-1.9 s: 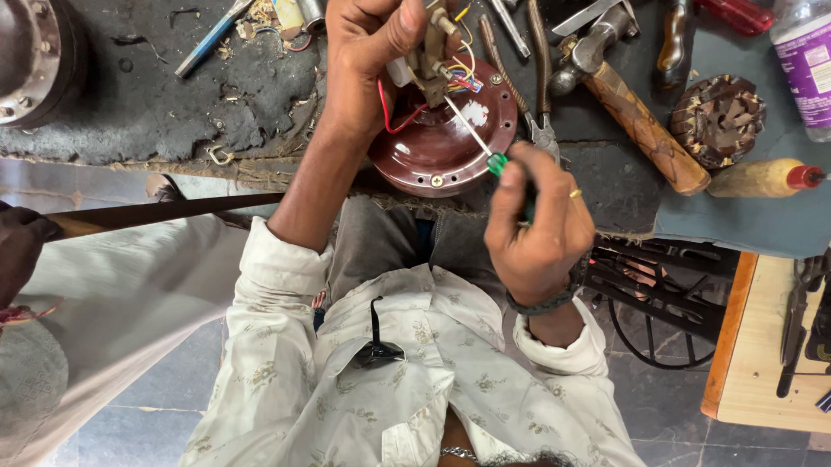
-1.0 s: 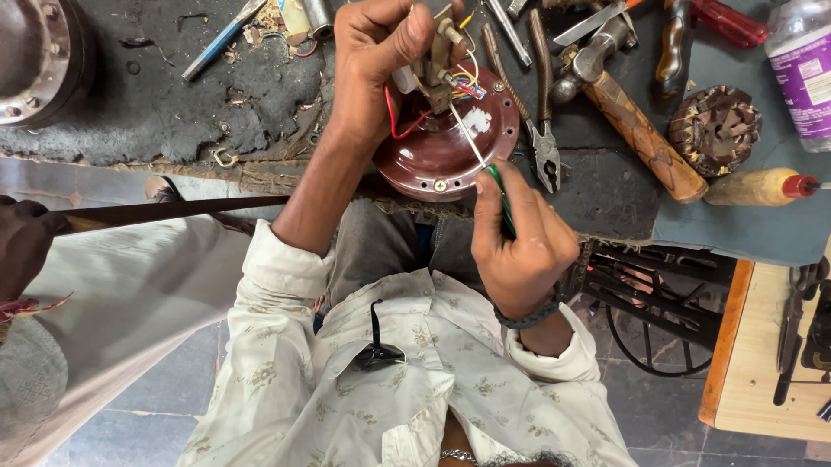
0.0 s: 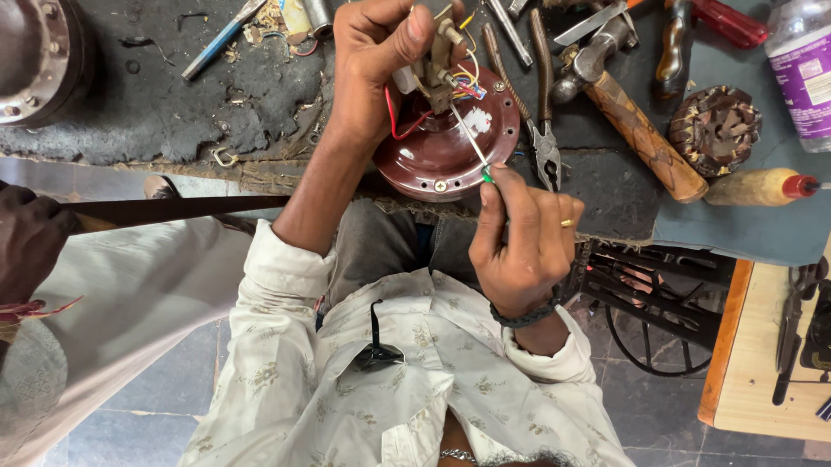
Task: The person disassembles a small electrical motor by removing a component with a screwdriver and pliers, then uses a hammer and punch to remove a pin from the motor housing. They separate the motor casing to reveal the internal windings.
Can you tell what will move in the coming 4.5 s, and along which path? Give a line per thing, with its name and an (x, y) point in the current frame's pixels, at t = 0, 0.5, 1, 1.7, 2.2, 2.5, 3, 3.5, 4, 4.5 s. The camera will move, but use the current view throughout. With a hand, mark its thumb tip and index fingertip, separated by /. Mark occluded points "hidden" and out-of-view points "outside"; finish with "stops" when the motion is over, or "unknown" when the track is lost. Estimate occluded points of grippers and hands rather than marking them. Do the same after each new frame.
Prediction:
green-handled screwdriver: (487, 170) (482, 161) (488, 170) (492, 172) (482, 161) (491, 173) (496, 178) (495, 178) (493, 178) (505, 179)
white cylindrical capacitor with leads: (405, 79) (406, 79) (405, 79) (406, 82) (409, 84) (407, 85) (410, 95) stops
left hand: (422, 16)/(452, 27) (424, 17)/(455, 25) (422, 17)/(451, 28) (422, 23)/(456, 24) (429, 33)/(458, 16) (425, 31)/(457, 19) (431, 48)/(460, 25) stops
right hand: (486, 181)/(501, 167) (475, 182)/(487, 164) (482, 178)/(499, 164) (483, 181)/(504, 163) (476, 178)/(493, 159) (481, 180)/(499, 164) (483, 178)/(496, 165) (479, 174)/(500, 171) (482, 179)/(503, 173) (492, 179)/(518, 172)

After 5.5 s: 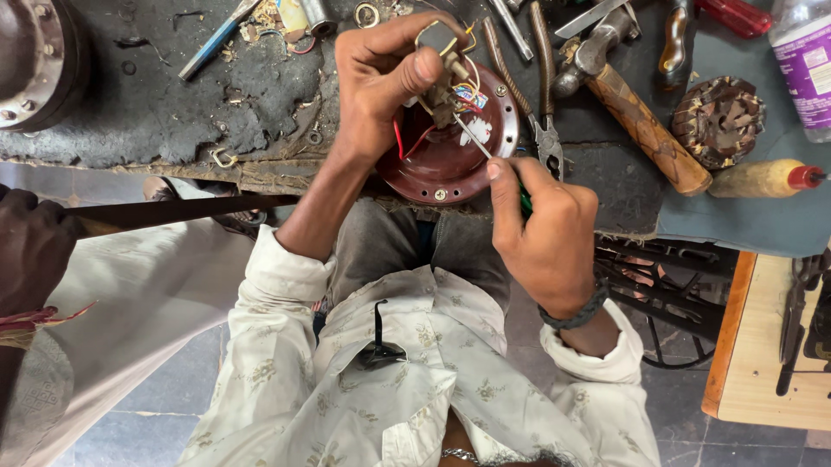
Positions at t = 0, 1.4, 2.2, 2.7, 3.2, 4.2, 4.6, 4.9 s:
maroon fan motor: (447, 134) (444, 132) (436, 102) (423, 107) (438, 107) (423, 102) stops
green-handled screwdriver: (503, 169) (507, 174) (458, 339) (486, 335) (479, 318) (482, 125) (514, 119) (503, 129)
left hand: (435, 64)/(457, 39) (435, 67)/(454, 42) (441, 98)/(451, 57) (436, 107)/(449, 60) (443, 111)/(454, 63) (448, 82)/(445, 36) (431, 77)/(450, 36) (427, 79)/(446, 38)
right hand: (493, 165)/(496, 169) (495, 173)/(519, 168) (503, 412)/(455, 344) (499, 382)/(444, 322) (480, 366)/(439, 316) (466, 106)/(465, 82) (468, 93)/(480, 70) (451, 109)/(457, 93)

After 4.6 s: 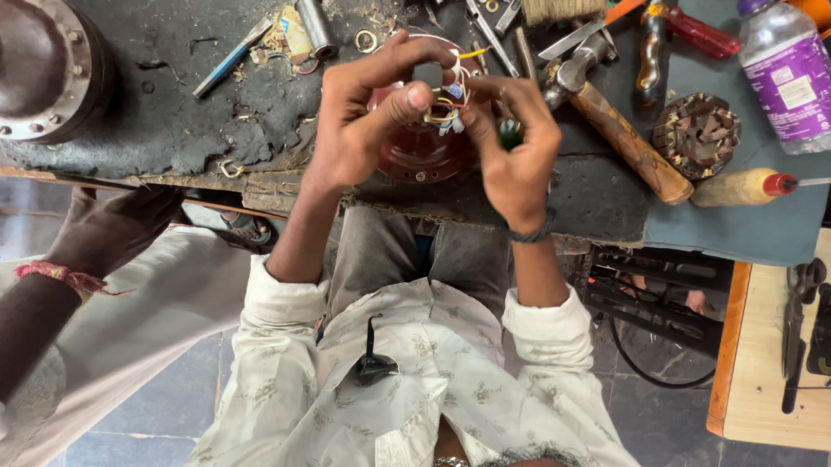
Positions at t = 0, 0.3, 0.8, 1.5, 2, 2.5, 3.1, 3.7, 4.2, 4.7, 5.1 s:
maroon fan motor: (421, 119) (420, 120) (415, 121) (418, 118) (417, 118) (415, 115) (404, 120) (410, 118) (401, 121) (408, 114) (412, 116)
green-handled screwdriver: (508, 130) (499, 140) (492, 125) (494, 136) (509, 129) (566, 115) (580, 127) (745, 108) (758, 107) (609, 72) (519, 142)
white cylindrical capacitor with leads: hidden hidden hidden (450, 70) (450, 72) (472, 72) (484, 120) (594, 98) (704, 62) (482, 34) (482, 34)
left hand: (429, 92)/(445, 55) (425, 94)/(442, 57) (423, 93)/(439, 60) (419, 93)/(439, 58) (417, 95)/(438, 60) (413, 90)/(438, 61) (410, 99)/(432, 61) (409, 97)/(431, 64) (414, 95)/(426, 57) (437, 97)/(417, 48) (404, 105)/(396, 66)
right hand: (464, 107)/(474, 85) (449, 122)/(454, 107) (459, 101)/(456, 101) (451, 128)/(462, 102) (469, 115)/(476, 112) (530, 101)/(525, 110) (538, 106)/(541, 121) (704, 73)/(696, 93) (761, 65)/(747, 67) (581, 48)/(592, 24) (514, 162)/(534, 115)

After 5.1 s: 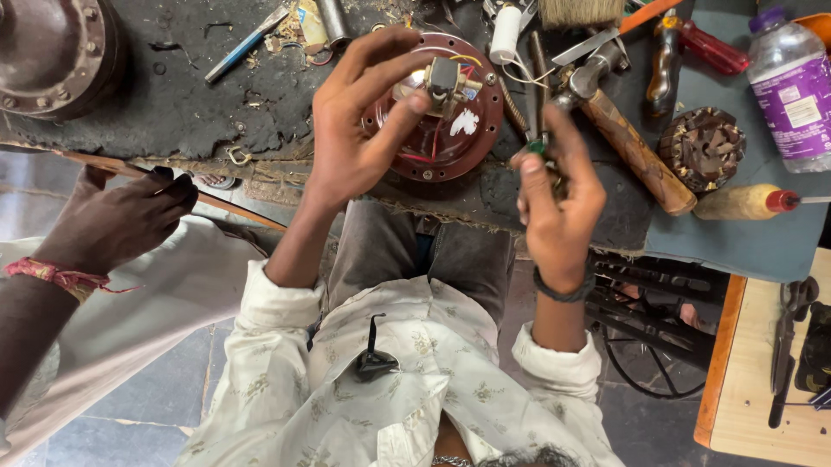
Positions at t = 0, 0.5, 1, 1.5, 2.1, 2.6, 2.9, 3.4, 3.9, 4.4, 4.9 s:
green-handled screwdriver: (535, 145) (491, 180) (481, 189) (485, 179) (484, 175) (479, 176) (484, 174) (504, 169) (496, 170) (498, 172) (502, 166)
plastic connector with red and yellow wires: hidden (416, 105) (421, 116) (420, 117) (423, 118) (423, 122) (424, 121) (425, 121) stops
left hand: (426, 100)/(422, 62) (417, 128)/(418, 82) (415, 125)/(380, 106) (429, 127)/(424, 82) (429, 127)/(425, 86) (438, 127)/(417, 109) stops
right hand: (529, 164)/(552, 119) (483, 190)/(489, 167) (478, 193)/(481, 179) (475, 179)/(485, 161) (464, 169)/(490, 167) (484, 163)/(481, 171) (496, 171)/(488, 175) (506, 175)/(522, 165) (514, 184)/(526, 162) (521, 183)/(516, 163) (500, 178)/(521, 159)

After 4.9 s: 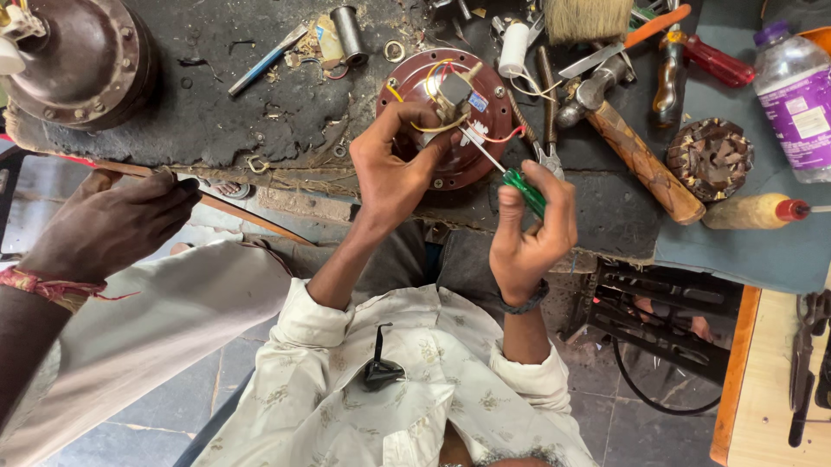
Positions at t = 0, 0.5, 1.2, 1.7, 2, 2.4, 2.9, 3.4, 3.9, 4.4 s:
green-handled screwdriver: (509, 175) (501, 182) (501, 190) (524, 167) (511, 159) (511, 161) (514, 160) (513, 160) (530, 157) (511, 138)
plastic connector with red and yellow wires: (435, 126) (435, 132) (433, 146) (423, 157) (350, 144) (337, 144) (326, 147) (333, 137) stops
left hand: (451, 135)/(432, 123) (450, 144)/(432, 130) (441, 155)/(422, 143) (425, 166)/(412, 150) (363, 144)/(343, 139) (361, 143)/(338, 130) (347, 142)/(317, 114) (353, 130)/(337, 111) (459, 117)/(454, 81) (437, 107)/(441, 80)
right hand: (508, 186)/(528, 169) (519, 183)/(519, 176) (524, 187)/(521, 180) (529, 177)/(541, 155) (514, 168)/(524, 151) (516, 169)/(525, 152) (512, 170)/(522, 154) (510, 170)/(520, 157) (527, 169)/(542, 147) (483, 135)/(500, 112)

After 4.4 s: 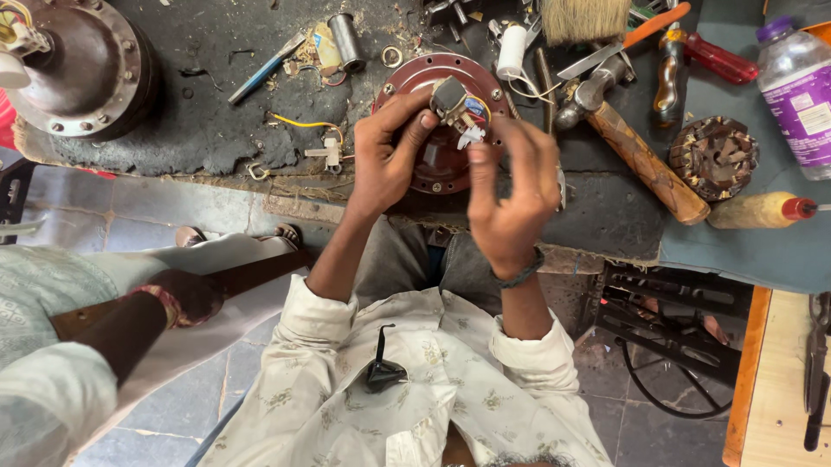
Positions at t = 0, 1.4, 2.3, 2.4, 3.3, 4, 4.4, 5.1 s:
brown-handled pliers: (549, 137) (545, 157) (636, 198) (624, 200) (539, 165) (523, 162) (521, 165) (512, 170)
right hand: (479, 145)/(496, 121) (522, 189)/(562, 164) (655, 207)/(686, 187) (639, 200)/(665, 183) (530, 188)/(547, 152) (517, 184)/(536, 124) (522, 193)/(532, 134) (509, 198)/(517, 148)

